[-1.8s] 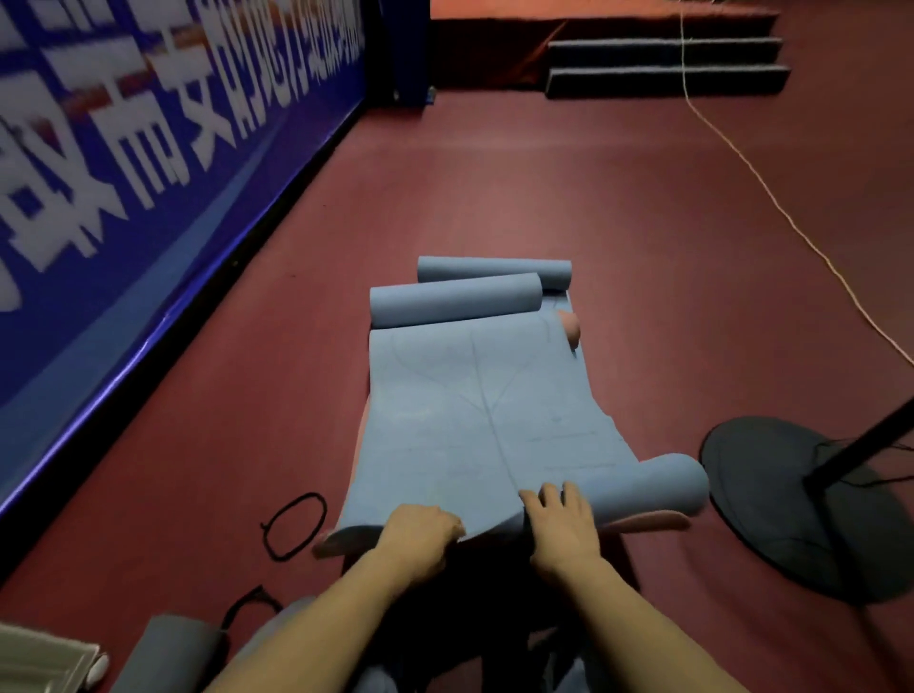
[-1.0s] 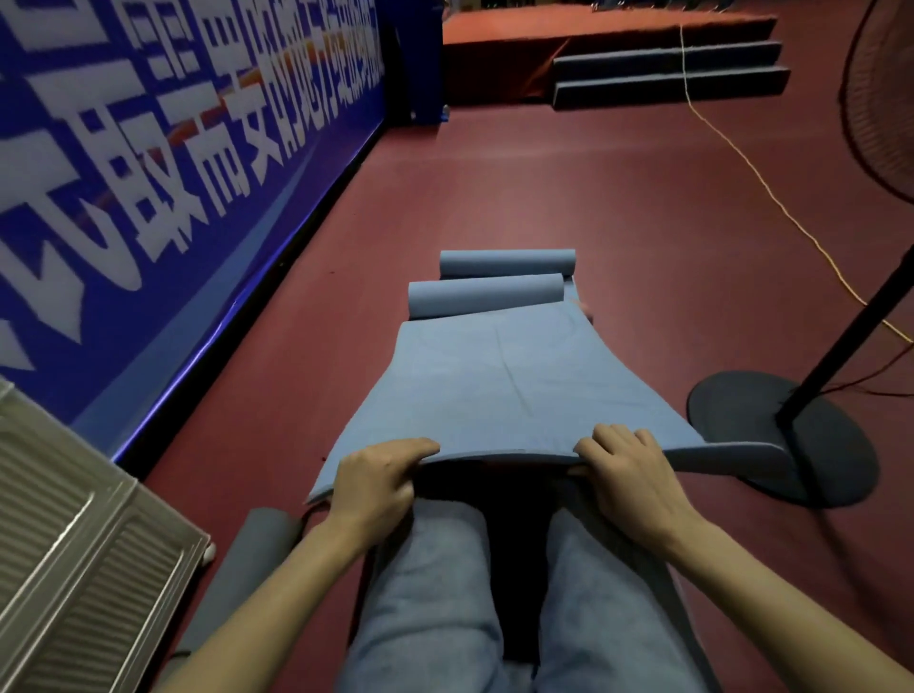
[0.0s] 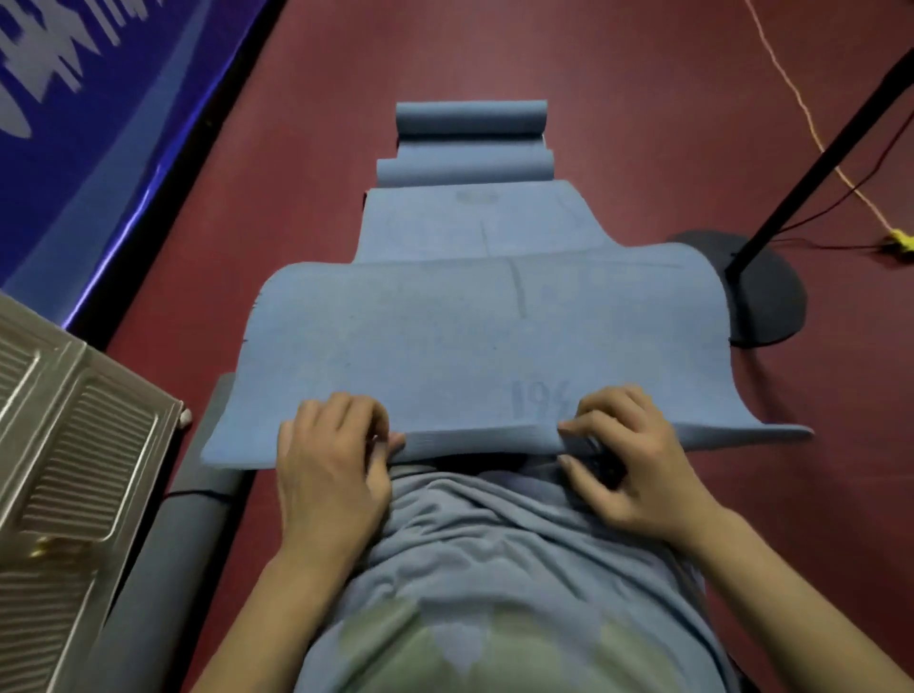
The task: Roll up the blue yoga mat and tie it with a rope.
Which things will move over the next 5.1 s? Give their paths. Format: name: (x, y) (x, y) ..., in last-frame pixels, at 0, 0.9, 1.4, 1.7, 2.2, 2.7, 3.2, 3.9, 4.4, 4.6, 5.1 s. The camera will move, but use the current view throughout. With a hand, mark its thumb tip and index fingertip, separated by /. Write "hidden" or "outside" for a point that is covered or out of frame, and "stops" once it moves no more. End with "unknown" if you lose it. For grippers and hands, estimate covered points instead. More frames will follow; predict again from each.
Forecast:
blue yoga mat: (493, 321) (495, 314) (495, 312) (495, 309) (505, 303) (501, 304) (499, 314) (486, 308) (495, 317) (491, 311) (500, 309)
left hand: (392, 437)/(378, 436) (423, 453)/(394, 459) (442, 459)/(397, 459) (440, 451)/(409, 462) (427, 421)/(413, 430) (425, 393)/(397, 415) (437, 409)/(396, 430) (405, 413)/(383, 427) (414, 414)/(383, 424) (413, 398)/(383, 411) (412, 430)/(382, 417)
right hand: (567, 449)/(574, 433) (547, 471)/(571, 453) (559, 417)/(578, 438) (567, 405)/(571, 409) (558, 435)/(574, 427) (573, 405)/(563, 404) (558, 408)/(566, 416) (585, 427)/(599, 422) (610, 418)/(617, 410) (600, 404)/(607, 391) (593, 432)/(620, 407)

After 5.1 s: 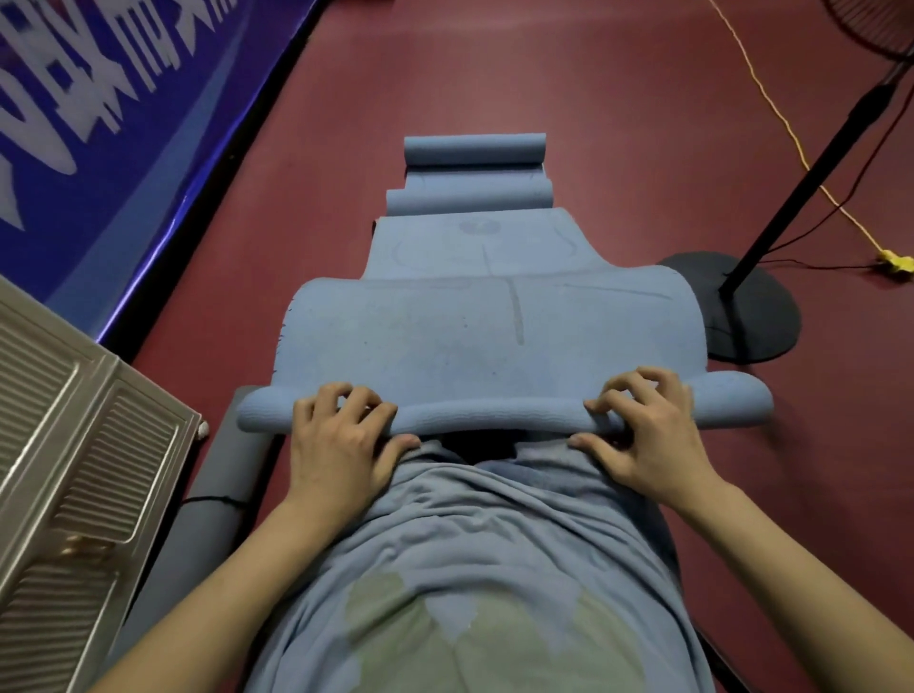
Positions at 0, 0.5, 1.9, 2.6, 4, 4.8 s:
blue yoga mat: (488, 326) (489, 318) (496, 329) (493, 317) (490, 348) (497, 331)
left hand: (410, 433)/(383, 422) (395, 387)/(382, 400) (420, 447)/(384, 437) (405, 374)/(393, 396) (422, 430)/(387, 439) (426, 397)/(395, 404)
right hand: (574, 435)/(598, 413) (588, 392)/(594, 404) (572, 426)/(597, 426) (572, 389)/(590, 400) (566, 454)/(581, 433) (570, 399)/(582, 399)

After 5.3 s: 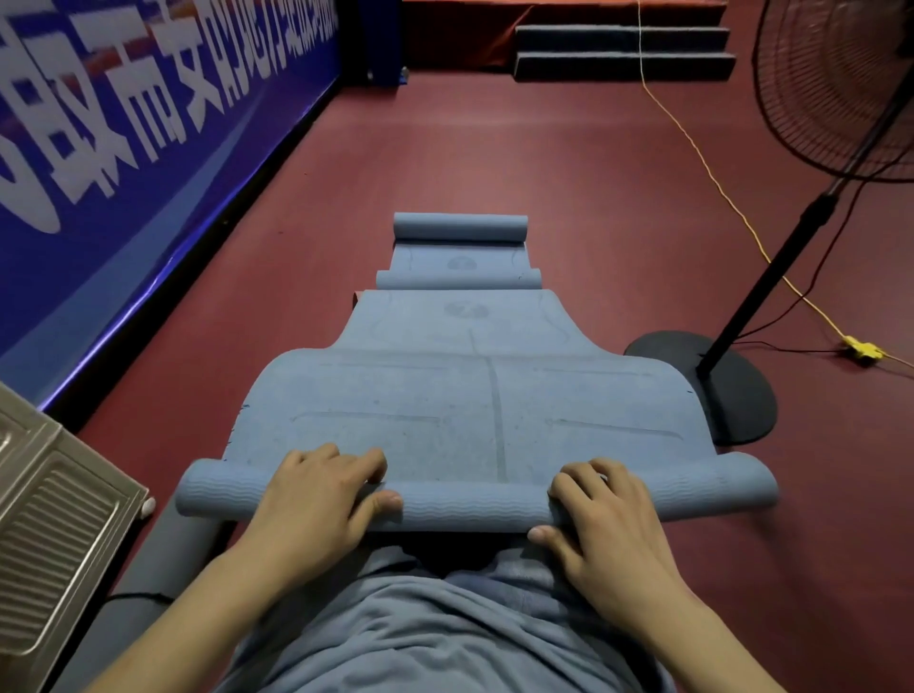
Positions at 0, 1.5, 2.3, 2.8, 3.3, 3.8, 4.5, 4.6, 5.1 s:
blue yoga mat: (474, 414) (470, 431) (471, 418) (469, 407) (473, 399) (469, 392) (471, 388) (472, 384) (474, 377)
left hand: (396, 495)/(368, 491) (406, 495)/(373, 489) (426, 550)/(386, 500) (415, 497)/(385, 489) (426, 453)/(381, 453) (417, 440)/(397, 453) (439, 469)/(409, 432) (439, 460)/(408, 434) (442, 418)/(396, 419)
right hand: (536, 531)/(563, 514) (544, 502)/(552, 499) (529, 527)/(547, 496) (526, 479)/(544, 454) (512, 496)/(540, 461) (518, 454)/(529, 440) (516, 429)/(542, 424) (518, 417)/(538, 423) (506, 440)/(530, 440)

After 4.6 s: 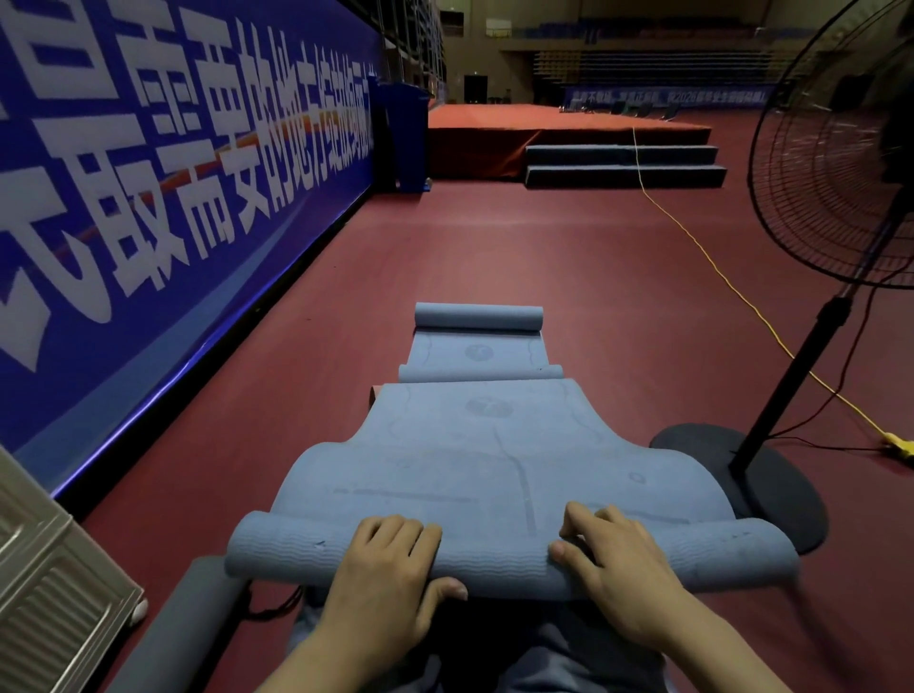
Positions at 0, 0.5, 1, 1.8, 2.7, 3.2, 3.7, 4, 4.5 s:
blue yoga mat: (500, 493) (502, 485) (499, 481) (499, 476) (504, 541) (508, 527) (508, 524) (506, 519) (504, 511)
left hand: (466, 581)/(431, 547) (469, 531)/(419, 529) (461, 524)/(437, 530) (420, 528)/(433, 501) (405, 653)/(418, 607) (427, 623)/(446, 572) (428, 611)/(444, 575) (424, 623)/(438, 566) (436, 625)/(453, 550)
right hand: (550, 533)/(572, 540) (539, 560)/(564, 559) (542, 528)/(558, 523) (549, 550)/(554, 508) (576, 661)/(559, 611) (596, 680)/(568, 621) (565, 632)/(555, 584) (554, 655)/(555, 587) (559, 600)/(541, 546)

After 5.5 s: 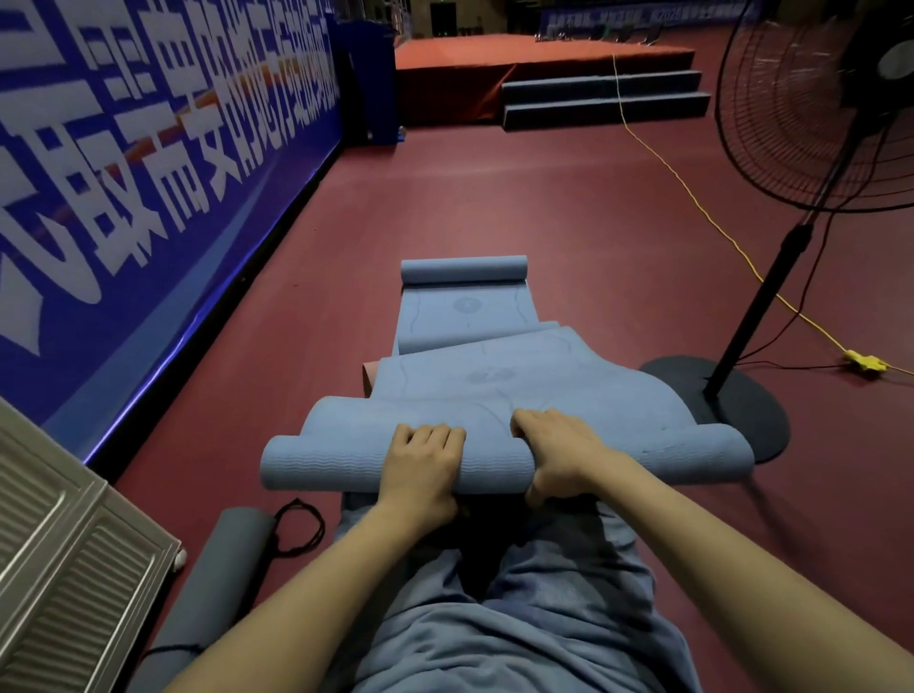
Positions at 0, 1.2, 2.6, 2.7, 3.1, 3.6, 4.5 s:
blue yoga mat: (500, 421) (499, 469) (496, 443) (496, 437) (492, 431) (489, 430) (492, 423)
left hand: (452, 514)/(448, 456) (452, 580)/(447, 527) (440, 512)/(446, 485) (449, 505)/(448, 473) (452, 516)/(453, 466) (470, 500)/(454, 443) (458, 480)/(449, 432)
right hand: (529, 501)/(521, 438) (544, 577)/(525, 517) (530, 535)/(508, 472) (524, 531)/(507, 459) (514, 507)/(509, 447) (520, 499)/(501, 438) (504, 482)/(505, 423)

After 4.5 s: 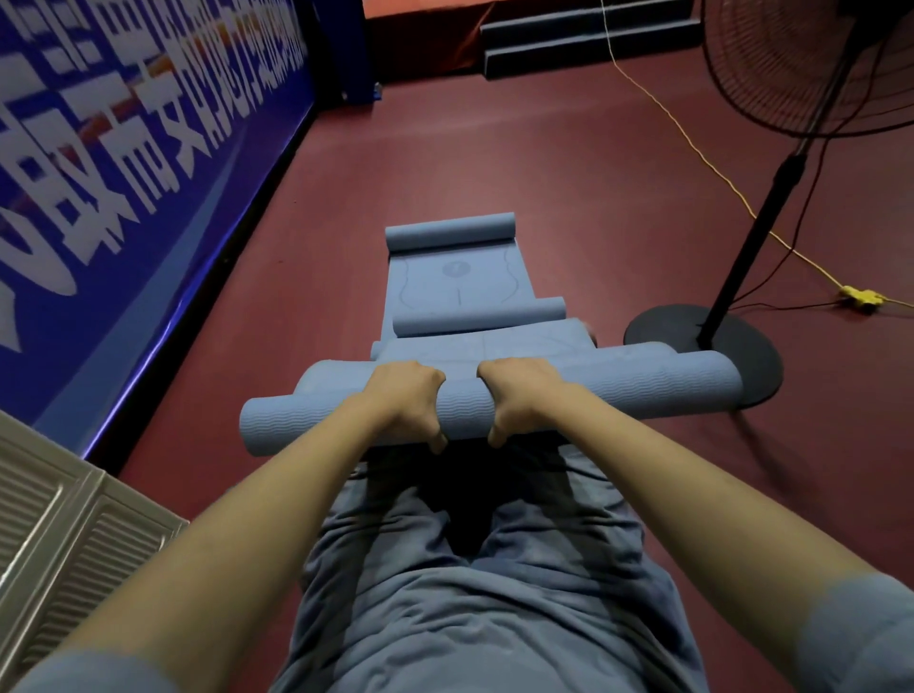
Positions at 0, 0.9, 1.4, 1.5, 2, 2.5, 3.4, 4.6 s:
blue yoga mat: (474, 386) (467, 376) (471, 370) (469, 369) (471, 362) (465, 433) (474, 416) (477, 397)
left hand: (443, 444)/(431, 397) (456, 440)/(429, 385) (425, 409)/(435, 376) (430, 407)/(433, 372) (436, 413)/(441, 369) (410, 524)/(418, 473) (437, 502)/(435, 433) (419, 453)/(429, 398)
right hand: (488, 443)/(488, 385) (501, 420)/(489, 369) (494, 418)/(486, 361) (490, 416)/(482, 361) (498, 409)/(492, 351) (490, 521)/(491, 456) (571, 476)/(547, 407) (552, 454)/(540, 392)

